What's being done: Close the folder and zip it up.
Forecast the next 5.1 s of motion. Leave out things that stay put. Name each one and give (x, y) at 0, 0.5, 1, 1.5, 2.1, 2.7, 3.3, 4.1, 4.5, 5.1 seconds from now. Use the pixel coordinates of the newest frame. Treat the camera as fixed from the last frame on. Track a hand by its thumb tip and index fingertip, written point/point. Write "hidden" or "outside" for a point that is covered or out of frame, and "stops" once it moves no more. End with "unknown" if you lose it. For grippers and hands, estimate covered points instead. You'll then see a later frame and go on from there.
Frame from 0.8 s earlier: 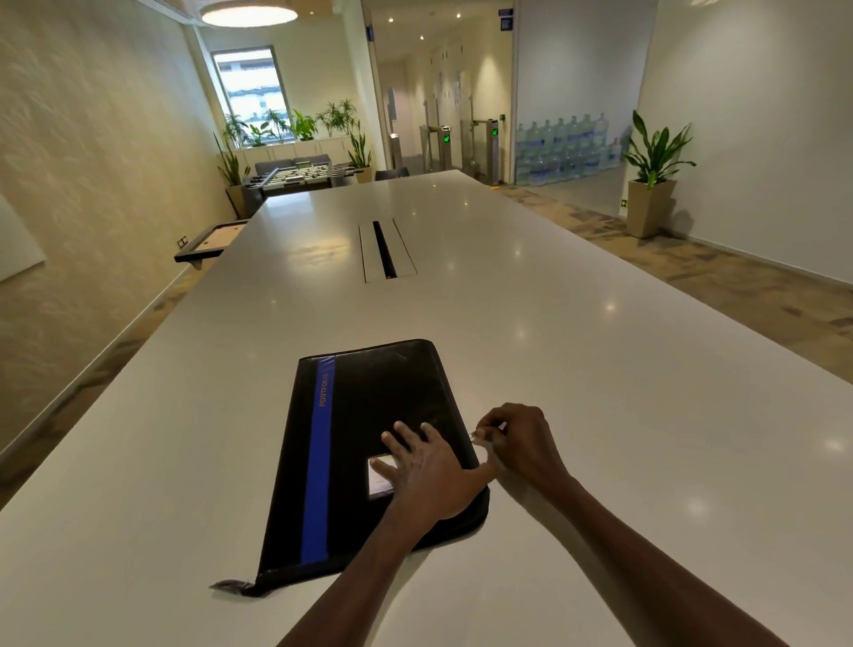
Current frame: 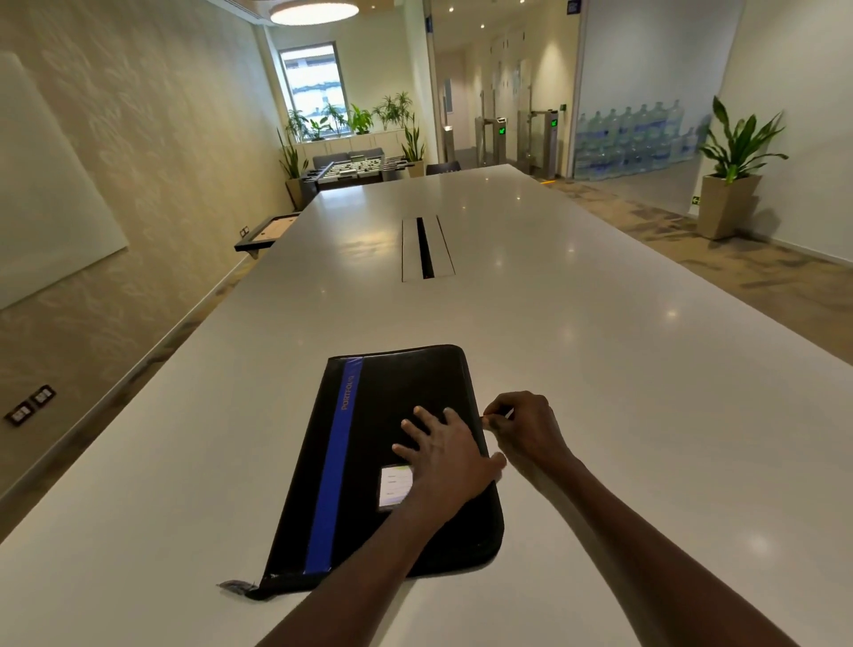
black zip folder with blue stripe: (388, 456) (387, 458) (390, 457) (393, 453) (392, 443) (394, 435) (401, 430) stops
left hand: (501, 458)/(442, 406) (492, 432)/(437, 401) (490, 436)/(438, 399) (487, 430)/(440, 395) (477, 399)/(445, 384) (477, 402)/(455, 394) (449, 336)/(439, 345) (435, 334)/(424, 326) (422, 335)/(418, 330) (390, 331)/(392, 335)
right hand: (484, 421)/(485, 424) (485, 405)/(486, 408) (482, 374)/(478, 379) (473, 360)/(473, 363) (476, 349)/(470, 354) (454, 341)/(446, 341) (455, 339)/(445, 339) (450, 350)/(458, 353) stops

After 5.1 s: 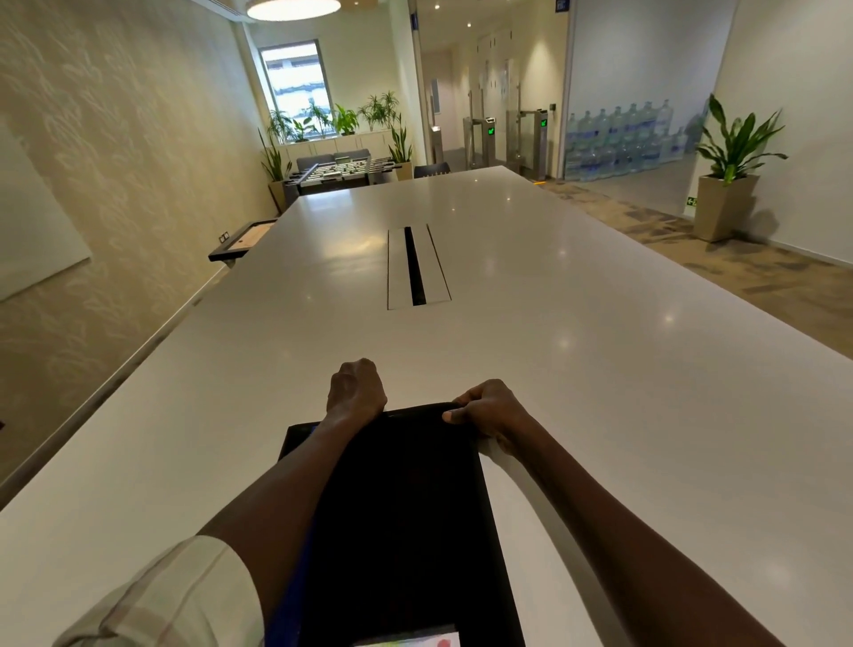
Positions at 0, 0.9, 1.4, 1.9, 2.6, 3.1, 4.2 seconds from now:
black zip folder with blue stripe: (382, 531) (380, 530) (377, 530) (378, 541) (366, 622) (362, 631) outside
left hand: (368, 390)/(372, 394) (307, 409)/(306, 407) (293, 411)/(292, 408) (300, 449)/(288, 468) outside/(220, 642) outside outside
right hand: (447, 420)/(453, 418) (446, 421)/(455, 420) (444, 423)/(449, 417) (444, 445)/(460, 431) (476, 618)/(506, 620) outside outside

